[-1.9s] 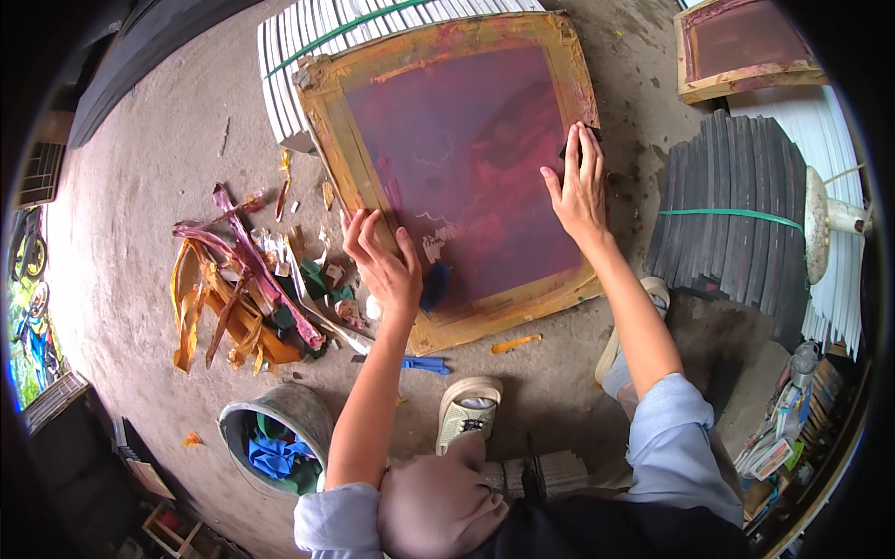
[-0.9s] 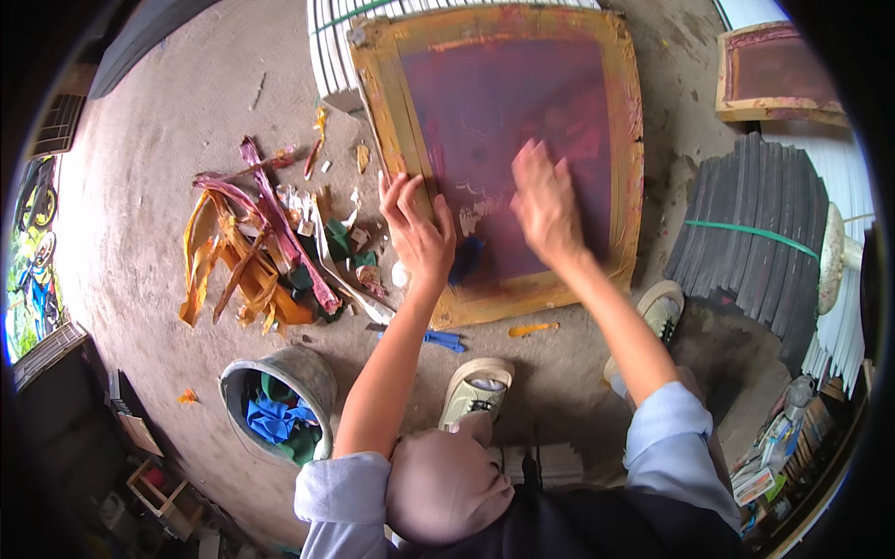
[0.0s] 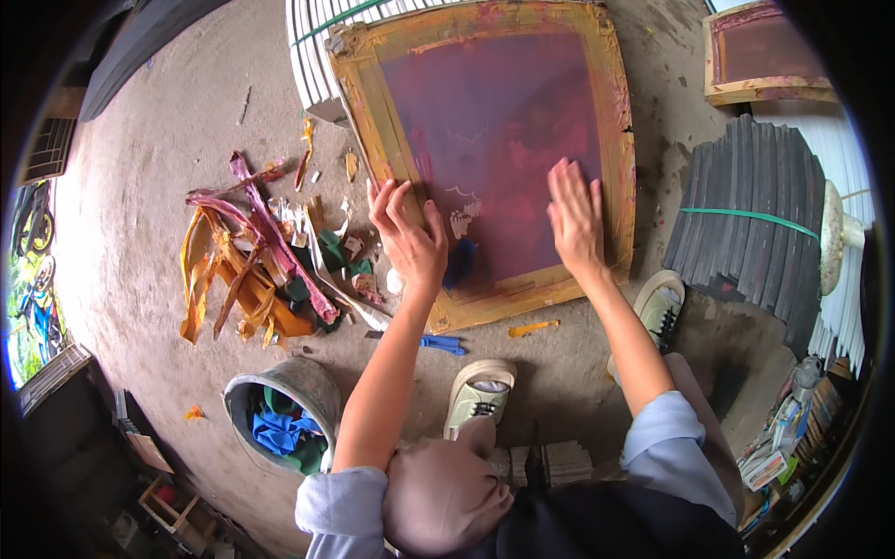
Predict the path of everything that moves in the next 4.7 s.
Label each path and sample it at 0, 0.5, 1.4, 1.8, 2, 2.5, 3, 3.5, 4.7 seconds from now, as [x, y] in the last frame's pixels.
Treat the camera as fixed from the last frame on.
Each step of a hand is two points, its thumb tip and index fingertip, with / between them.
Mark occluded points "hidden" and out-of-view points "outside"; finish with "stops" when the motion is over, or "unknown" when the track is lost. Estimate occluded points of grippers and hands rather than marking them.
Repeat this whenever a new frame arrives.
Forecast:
small blue cloth scrap: [459, 261] [459, 261] [457, 257] [522, 137] [491, 148] [572, 64] [514, 123] [540, 87] [592, 93]
right hand: [533, 221]/[531, 188] [520, 221]/[531, 183] [461, 297]/[449, 263] [498, 189]/[504, 150] [505, 180]/[492, 148] [545, 109]/[547, 74] [533, 118]/[519, 106] [553, 105]/[549, 78] [564, 137]/[569, 106]

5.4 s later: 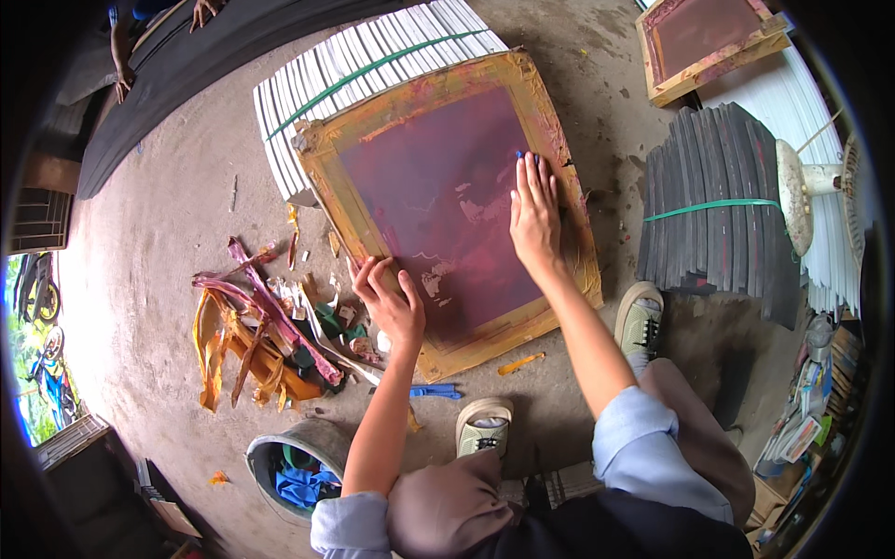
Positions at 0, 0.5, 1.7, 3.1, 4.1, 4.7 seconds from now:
small blue cloth scrap: [523, 157] [506, 147] [522, 157] [537, 130] [513, 129] [463, 170]
right hand: [513, 201]/[517, 168] [519, 172]/[511, 150] [506, 210]/[509, 178] [518, 171]/[534, 137] [484, 170]/[508, 129] [463, 215]/[465, 174]

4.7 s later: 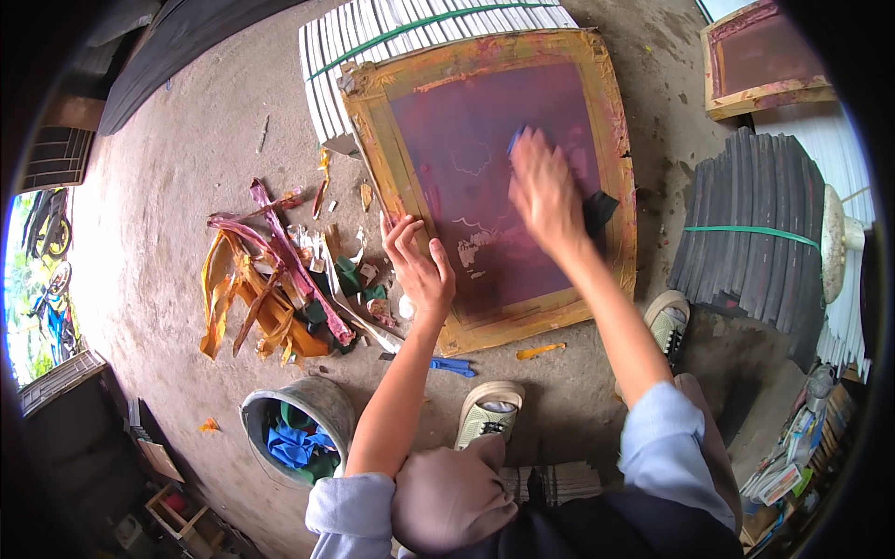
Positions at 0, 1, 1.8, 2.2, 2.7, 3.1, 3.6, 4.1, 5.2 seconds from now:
small blue cloth scrap: [519, 140] [437, 125] [469, 229] [481, 273] [508, 243] [524, 177] [517, 197] [535, 266] [584, 229]
right hand: [512, 186]/[521, 144] [457, 167]/[439, 128] [497, 321]/[483, 296] [476, 318]/[476, 280] [521, 278]/[506, 249] [535, 216]/[522, 185] [510, 240]/[509, 208] [532, 300]/[533, 271] [549, 268]/[568, 237]

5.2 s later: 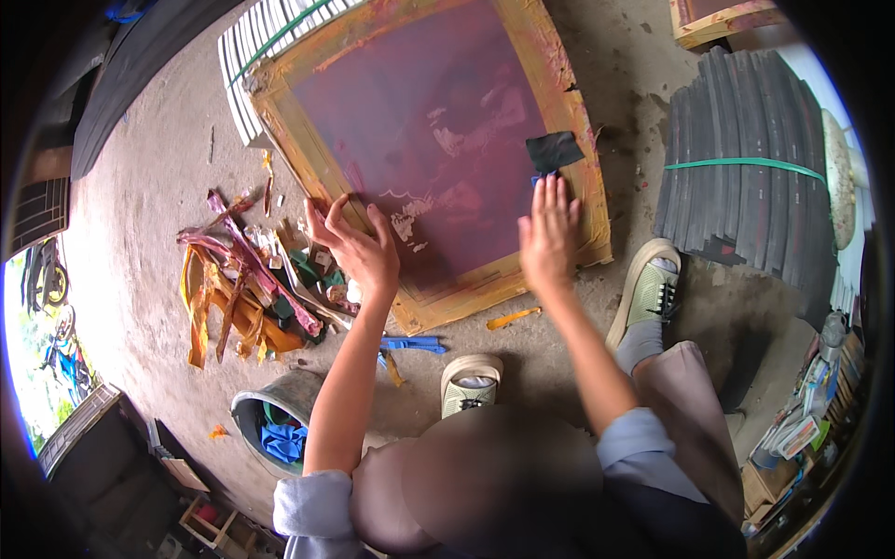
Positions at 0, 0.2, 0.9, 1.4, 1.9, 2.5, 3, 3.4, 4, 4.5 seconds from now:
small black cloth scrap: [554, 151] [554, 151] [554, 151] [554, 151] [554, 151] [554, 151] [554, 151] [554, 151] [488, 181] [491, 166]
small blue cloth scrap: [543, 179] [478, 239] [459, 263] [579, 175] [646, 308] [520, 212] [457, 155] [482, 209] [470, 250] [470, 250]
left hand: [371, 207]/[337, 195] [373, 206]/[339, 197] [374, 196]/[339, 183] [344, 258]/[308, 212] [417, 286]/[398, 243] [461, 300]/[427, 253] [467, 321]/[437, 265] stops
right hand: [509, 227]/[525, 190] [488, 277]/[475, 245] [454, 302]/[455, 265] [595, 159]/[575, 155] [655, 271]/[639, 255] [523, 201]/[525, 196] [463, 159]/[473, 160] [487, 220]/[491, 217] [487, 226]/[481, 188] [494, 204]/[483, 168]

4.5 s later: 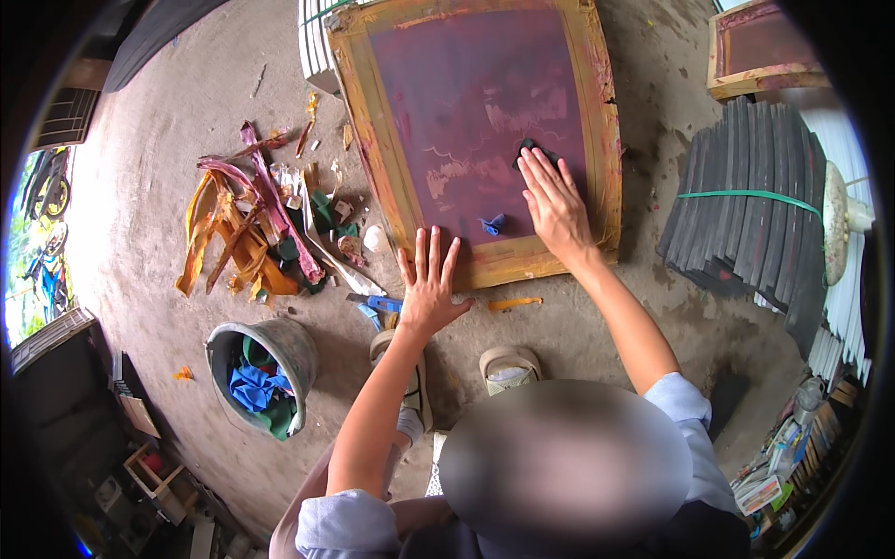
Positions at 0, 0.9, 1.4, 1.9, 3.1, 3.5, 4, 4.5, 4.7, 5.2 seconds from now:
small black cloth scrap: [530, 151] [529, 133] [537, 147] [527, 158] [522, 146] [517, 200] [355, 287] hidden hidden hidden
small blue cloth scrap: [492, 224] [492, 224] [492, 224] [492, 224] [492, 224] [492, 224] [492, 224] [494, 219] [505, 212] [525, 159]
right hand: [523, 188]/[521, 153] [531, 168]/[523, 137] [544, 179]/[539, 147] [535, 198]/[523, 168] [520, 184]/[502, 154] [527, 197]/[516, 190] [377, 271]/[369, 246] [501, 207]/[508, 191] [507, 210]/[517, 202] [510, 195]/[529, 154]

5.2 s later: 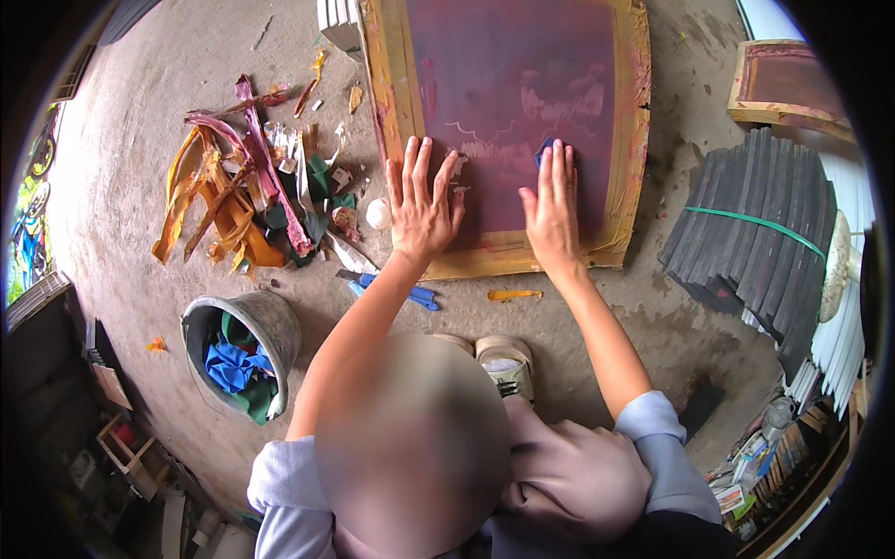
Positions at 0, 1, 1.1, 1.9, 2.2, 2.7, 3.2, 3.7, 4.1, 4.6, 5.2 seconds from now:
small blue cloth scrap: [545, 151] [539, 110] [540, 109] hidden hidden hidden [586, 157] [601, 77] [593, 148] [578, 227] [499, 225]
left hand: [454, 197]/[453, 150] [451, 201]/[451, 165] [453, 201]/[453, 166] [436, 206]/[441, 174] [443, 197]/[446, 170] [450, 203]/[446, 171] [443, 203]/[442, 173] [443, 202]/[444, 175] [438, 200]/[444, 176] [438, 203]/[448, 173] [420, 295]/[428, 254]
right hand: [523, 185]/[549, 146] [525, 171]/[520, 134] [529, 152]/[533, 111] [508, 191]/[488, 160] [470, 242]/[463, 203] [523, 212]/[527, 175] [570, 192]/[583, 159] [593, 107]/[603, 74] [532, 263]/[526, 234] [572, 248]/[586, 218] [518, 245]/[528, 205]

